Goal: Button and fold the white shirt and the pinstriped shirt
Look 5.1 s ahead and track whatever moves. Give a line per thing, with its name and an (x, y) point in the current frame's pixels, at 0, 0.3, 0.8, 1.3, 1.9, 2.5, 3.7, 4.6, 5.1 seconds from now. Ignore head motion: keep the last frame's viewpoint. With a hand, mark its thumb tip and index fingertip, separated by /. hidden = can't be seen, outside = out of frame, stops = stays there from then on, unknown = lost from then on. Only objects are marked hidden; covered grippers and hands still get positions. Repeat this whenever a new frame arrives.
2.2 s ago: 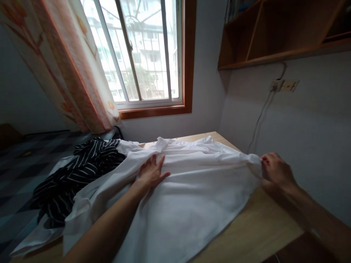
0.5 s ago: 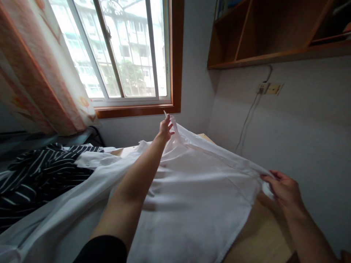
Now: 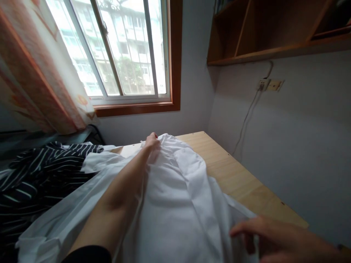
white button-up shirt: (159, 201) (156, 205) (159, 208) (164, 212) (156, 219) (145, 223) (164, 211) (166, 221) (161, 225)
left hand: (161, 140)/(159, 137) (171, 151)/(175, 147) (165, 152)/(166, 155) (173, 156)/(174, 158) (145, 164)/(147, 158) (101, 175)/(95, 183) outside/(199, 255) (172, 211)/(175, 188) (138, 164)/(153, 161)
right hand: (256, 253)/(239, 223) outside/(191, 214) (207, 204)/(211, 204) (225, 174)/(226, 181) (193, 214)/(193, 216) (175, 201)/(176, 180) (180, 170)/(183, 160) (185, 161)/(185, 160) (158, 173)/(153, 166)

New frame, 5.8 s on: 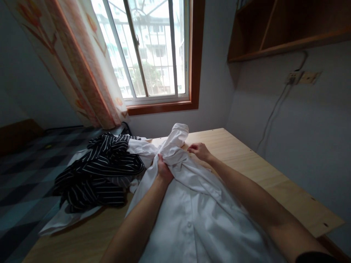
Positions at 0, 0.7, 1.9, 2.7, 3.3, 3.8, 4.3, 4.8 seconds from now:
white button-up shirt: (189, 201) (188, 199) (195, 193) (194, 192) (197, 188) (193, 184) (190, 187) (196, 187)
left hand: (161, 153)/(175, 148) (158, 153)/(173, 148) (201, 169)/(196, 161) (171, 162)/(170, 160) (175, 146)/(172, 147) (136, 97)/(138, 94) (108, 141)/(107, 136) (191, 183)/(191, 166)
right hand: (187, 151)/(187, 152) (196, 134)/(191, 131) (235, 164)/(238, 166) (181, 164)/(175, 161) (188, 156)/(183, 150) (190, 159)/(188, 152) (185, 168)/(183, 160) (238, 149)/(236, 149)

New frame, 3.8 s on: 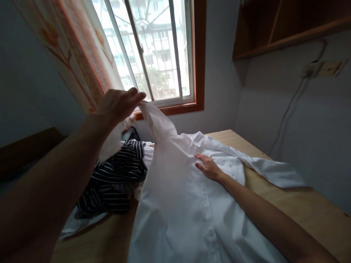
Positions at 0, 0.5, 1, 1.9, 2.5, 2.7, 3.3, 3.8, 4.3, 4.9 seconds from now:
white button-up shirt: (199, 191) (197, 194) (203, 194) (202, 193) (203, 199) (203, 201) (199, 192) (196, 178) (195, 178) (198, 184)
left hand: (138, 104)/(140, 101) (115, 147)/(114, 142) (197, 191)/(197, 172) (192, 192)/(191, 176) unknown
right hand: (195, 164)/(193, 156) (191, 174)/(188, 165) (248, 152)/(246, 152) (236, 147)/(235, 140) outside (249, 244)/(254, 253) (210, 164)/(208, 161) (199, 140)/(196, 140) (203, 134)/(202, 130) (195, 152)/(200, 145)

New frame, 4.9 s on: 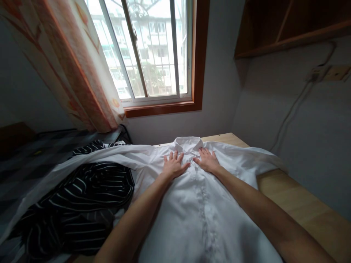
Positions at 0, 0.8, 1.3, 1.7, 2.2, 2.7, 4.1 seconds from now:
left hand: (190, 164)/(183, 154) (191, 161)/(191, 161) (184, 156)/(185, 157) (186, 156)/(186, 157) (190, 158)/(190, 159) (190, 158)/(191, 159) (187, 150)/(185, 147)
right hand: (194, 159)/(199, 150) (197, 153)/(195, 154) (190, 157)/(192, 155) (193, 156)/(192, 156) (195, 158)/(192, 157) (199, 152)/(197, 152) (190, 148)/(189, 147)

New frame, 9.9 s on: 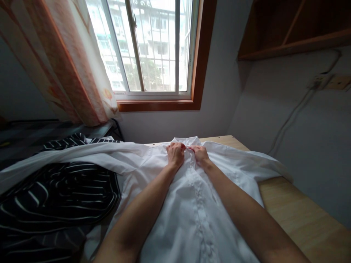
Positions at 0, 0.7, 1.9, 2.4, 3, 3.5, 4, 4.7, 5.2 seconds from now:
left hand: (184, 147)/(185, 150) (186, 147)/(188, 150) (186, 148)/(186, 147) (185, 149)/(187, 146) (186, 149)/(182, 146) (182, 150)/(185, 148) (182, 150)/(185, 146) (179, 145)/(172, 138) (187, 153)/(181, 143)

